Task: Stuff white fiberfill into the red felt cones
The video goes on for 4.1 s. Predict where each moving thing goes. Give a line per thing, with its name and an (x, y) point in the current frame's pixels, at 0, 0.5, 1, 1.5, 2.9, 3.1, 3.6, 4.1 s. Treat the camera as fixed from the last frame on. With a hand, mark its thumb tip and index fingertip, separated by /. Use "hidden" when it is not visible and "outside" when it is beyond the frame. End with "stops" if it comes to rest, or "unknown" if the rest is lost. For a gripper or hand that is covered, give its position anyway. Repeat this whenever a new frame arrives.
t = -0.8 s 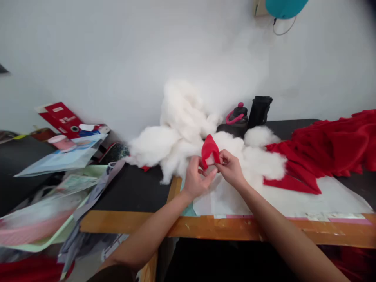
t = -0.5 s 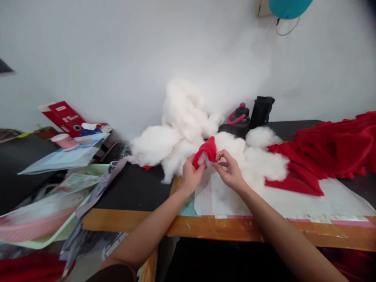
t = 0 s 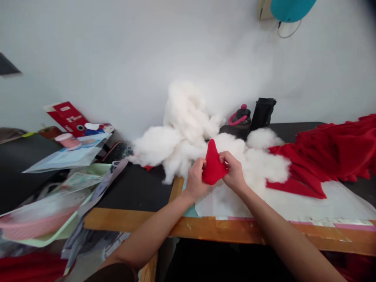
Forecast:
red felt cone: (213, 165) (211, 161) (208, 155) (214, 152) (224, 166) (223, 168) (220, 171) (221, 166)
left hand: (213, 175)/(207, 170) (210, 170)/(204, 169) (209, 165)/(205, 170) (210, 170)/(212, 161) (208, 170)/(211, 164) (209, 172)/(211, 166) (208, 168)/(210, 168) (220, 178)/(214, 168)
right hand: (221, 169)/(223, 166) (218, 168)/(214, 158) (219, 164)/(218, 156) (220, 164)/(218, 164) (226, 151)/(219, 153) (224, 153)/(219, 159) (216, 159)/(215, 165) (221, 155)/(219, 156)

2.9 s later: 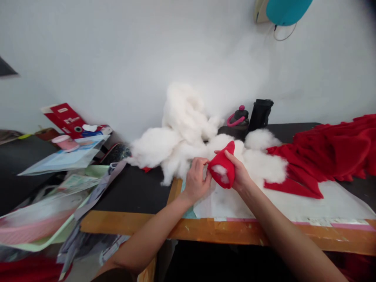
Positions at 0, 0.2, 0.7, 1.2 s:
left hand: (207, 172)/(209, 165) (207, 173)/(209, 167) (207, 170)/(208, 169) (218, 180)/(212, 169)
right hand: (224, 152)/(217, 154) (222, 154)/(217, 160) (214, 160)/(214, 166) (219, 156)/(217, 157)

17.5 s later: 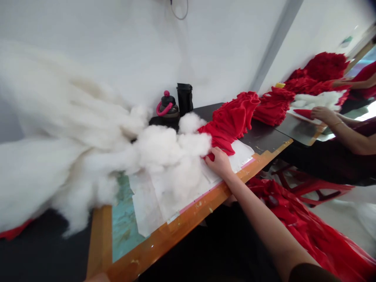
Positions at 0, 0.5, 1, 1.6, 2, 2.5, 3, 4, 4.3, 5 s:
red felt cone: (219, 150) (216, 152) (216, 150) (206, 137) (146, 133) (123, 145) (144, 151) (145, 148) (149, 157) (144, 154)
right hand: (207, 157)/(206, 156) (213, 156)/(211, 157) (211, 160)/(210, 160) (216, 142)/(216, 140) (163, 134)/(161, 133) (158, 176)/(149, 175) (183, 150)/(177, 150) (156, 154)/(152, 155) (154, 168)/(156, 169) (154, 148)/(146, 164)

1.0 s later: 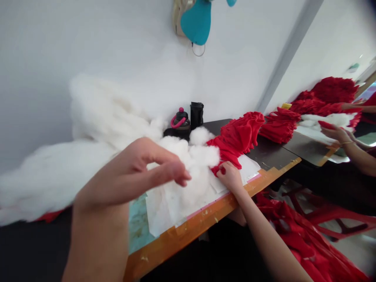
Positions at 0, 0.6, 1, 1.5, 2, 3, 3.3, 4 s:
red felt cone: (225, 162) (217, 149) (167, 142) (148, 151) (162, 157) (166, 154) (168, 162) (165, 158)
right hand: (220, 171)/(219, 171) (226, 154)/(225, 152) (181, 144)/(179, 143) (171, 181)/(164, 179) (197, 158)/(191, 158) (174, 159)/(170, 160) (170, 172)/(172, 173) (174, 155)/(165, 167)

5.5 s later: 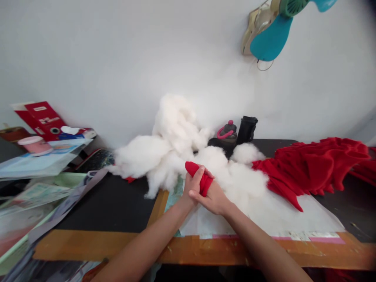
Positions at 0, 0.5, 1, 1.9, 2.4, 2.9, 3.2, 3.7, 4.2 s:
red felt cone: (200, 177) (188, 171) (200, 181) (208, 204) (201, 188) (187, 166) (188, 166) (194, 157) (198, 156)
large white fiberfill clump: (213, 161) (213, 161) (213, 159) (215, 164) (260, 152) (227, 175) (206, 187) (216, 170) (221, 168)
left hand: (204, 166)/(208, 175) (178, 154)/(183, 161) (192, 159)/(198, 164) (225, 182)/(226, 187) (208, 164)/(210, 165) (169, 155)/(181, 150) (174, 155)/(188, 151) (201, 169)/(191, 158) (203, 171)/(195, 157)
right hand: (190, 193)/(189, 173) (205, 178)/(203, 170) (214, 175)/(210, 170) (224, 165)/(225, 159) (258, 157)/(257, 152) (230, 169)/(220, 168) (206, 186)/(200, 181) (217, 170)/(213, 164) (221, 165)/(221, 158)

